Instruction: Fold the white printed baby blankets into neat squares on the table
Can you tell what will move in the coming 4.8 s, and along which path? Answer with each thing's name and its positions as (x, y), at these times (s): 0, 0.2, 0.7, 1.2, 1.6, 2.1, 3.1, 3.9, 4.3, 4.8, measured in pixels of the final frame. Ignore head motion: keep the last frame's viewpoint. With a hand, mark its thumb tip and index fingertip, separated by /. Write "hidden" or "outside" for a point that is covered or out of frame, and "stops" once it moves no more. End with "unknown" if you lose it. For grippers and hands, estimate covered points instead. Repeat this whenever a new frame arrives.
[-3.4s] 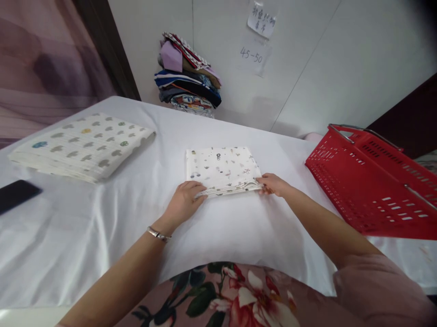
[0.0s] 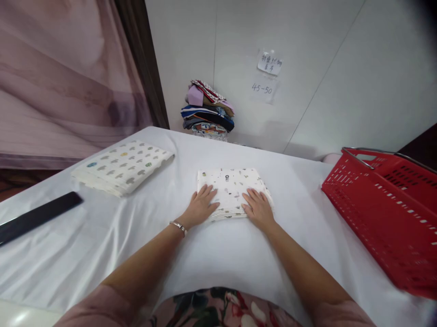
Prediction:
white baby blanket with small prints: (231, 193) (233, 192) (232, 193) (231, 194) (231, 194) (232, 194) (233, 192) (231, 192) (225, 202) (225, 200)
left hand: (218, 203)/(218, 191) (217, 204)/(216, 192) (221, 192)/(218, 182) (221, 192)/(218, 182) (222, 191)/(219, 183) (219, 181)/(215, 173) (222, 185)/(217, 177) (208, 202)/(199, 190) (191, 199)/(186, 188) (194, 200)/(187, 191)
right hand: (244, 205)/(243, 195) (244, 205)/(243, 195) (244, 204)/(243, 195) (240, 180)/(242, 172) (242, 181)/(244, 175) (240, 179)/(242, 173) (250, 192)/(251, 185) (262, 199)/(262, 191) (255, 226)/(256, 212) (227, 214)/(226, 201)

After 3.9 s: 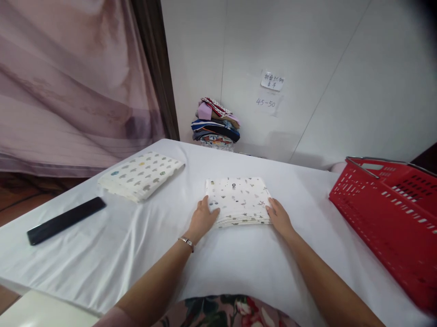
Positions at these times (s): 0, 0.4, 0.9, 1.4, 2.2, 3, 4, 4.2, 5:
white baby blanket with small prints: (238, 200) (232, 209) (232, 207) (232, 207) (234, 209) (234, 218) (230, 218) stops
left hand: (216, 209)/(207, 197) (200, 205)/(196, 195) (203, 207)/(196, 198) (203, 207)/(197, 198) (202, 206)/(199, 196) (206, 191)/(200, 180) (211, 208)/(201, 195) (211, 213)/(200, 200) (209, 210)/(201, 202)
right hand: (268, 207)/(268, 199) (261, 233)/(262, 220) (234, 221)/(233, 208) (229, 228)/(228, 214) (248, 191)/(251, 187) (256, 206)/(259, 202) (243, 220)/(243, 208) (244, 221)/(244, 210) (231, 222)/(230, 209)

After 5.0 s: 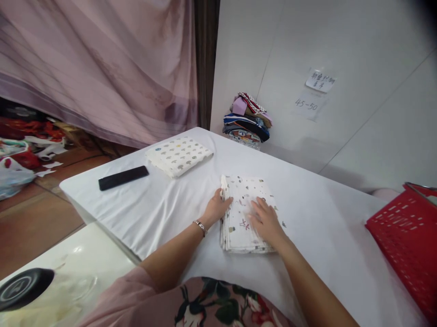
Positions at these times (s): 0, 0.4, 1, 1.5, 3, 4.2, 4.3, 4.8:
left hand: (230, 199)/(223, 190) (228, 193)/(223, 188) (228, 188)/(224, 191) (229, 185)/(223, 185) (232, 195)/(225, 199) (228, 207)/(220, 212) (228, 206)/(220, 211) (227, 215)/(220, 218)
right hand: (250, 216)/(250, 204) (231, 224)/(232, 209) (229, 230)/(228, 213) (219, 249)/(219, 225) (217, 256)/(214, 232) (216, 256)/(212, 238) (216, 256)/(212, 238) (214, 259)/(209, 245)

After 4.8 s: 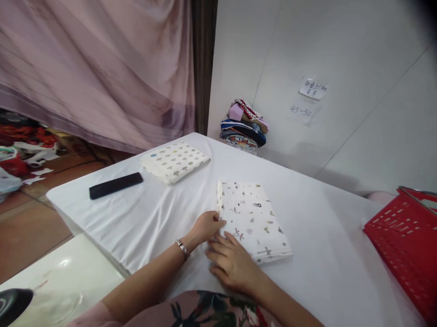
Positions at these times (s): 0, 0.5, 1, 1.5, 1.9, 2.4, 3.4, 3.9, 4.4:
white baby blanket with small prints: (249, 220) (249, 219) (244, 222) (243, 224) (242, 223) (243, 223) (243, 223) (247, 224) (263, 219)
left hand: (224, 222)/(216, 226) (221, 215)/(220, 213) (227, 216)/(231, 208) (233, 206)/(234, 197) (230, 205)/(229, 195) (230, 204)/(229, 194) (230, 205)/(230, 195) (230, 201)/(225, 189) (241, 210)/(235, 196)
right hand: (210, 271)/(205, 256) (218, 253)/(213, 246) (245, 218)/(237, 210) (253, 207)/(252, 199) (252, 199)/(251, 191) (249, 191)/(249, 184) (259, 200)/(260, 192) (273, 221)/(273, 216) unknown

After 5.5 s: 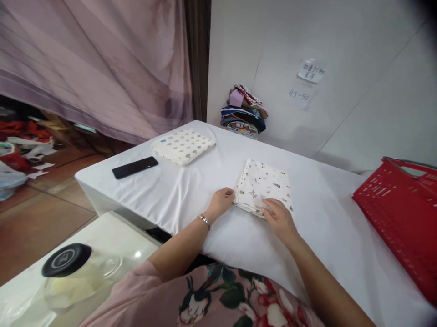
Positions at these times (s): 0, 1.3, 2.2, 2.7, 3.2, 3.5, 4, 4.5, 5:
left hand: (233, 196)/(235, 194) (236, 200)/(234, 198) (236, 198)/(235, 197) (234, 199)/(234, 197) (238, 202)/(238, 201) (241, 201)/(238, 204) (236, 202)/(237, 202) (235, 197)/(235, 202) (237, 191)/(233, 198)
right hand: (264, 208)/(260, 202) (242, 201)/(240, 202) (241, 200)/(239, 202) (239, 207)/(236, 199) (243, 199)/(242, 200) (241, 201)/(240, 200) (246, 199)/(243, 199) (241, 204)/(237, 201) (240, 203)/(236, 201)

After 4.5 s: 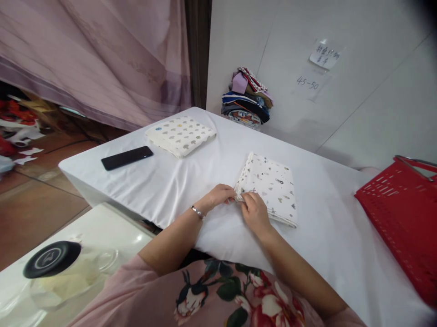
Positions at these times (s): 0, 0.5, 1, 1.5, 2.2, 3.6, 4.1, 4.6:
white baby blanket with small prints: (268, 185) (269, 185) (267, 182) (265, 188) (265, 188) (291, 182) (305, 191) outside
left hand: (237, 194)/(236, 199) (239, 188)/(234, 195) (236, 193)/(235, 192) (245, 182)/(238, 181) (254, 168)/(246, 170) (296, 172)/(292, 179) (289, 191)/(288, 194) (272, 201)/(272, 201)
right hand: (243, 201)/(238, 198) (242, 200)/(237, 197) (261, 201)/(254, 194) (277, 192)/(278, 182) (288, 185)/(285, 182) (288, 186)/(289, 164) (318, 197)/(312, 172) outside

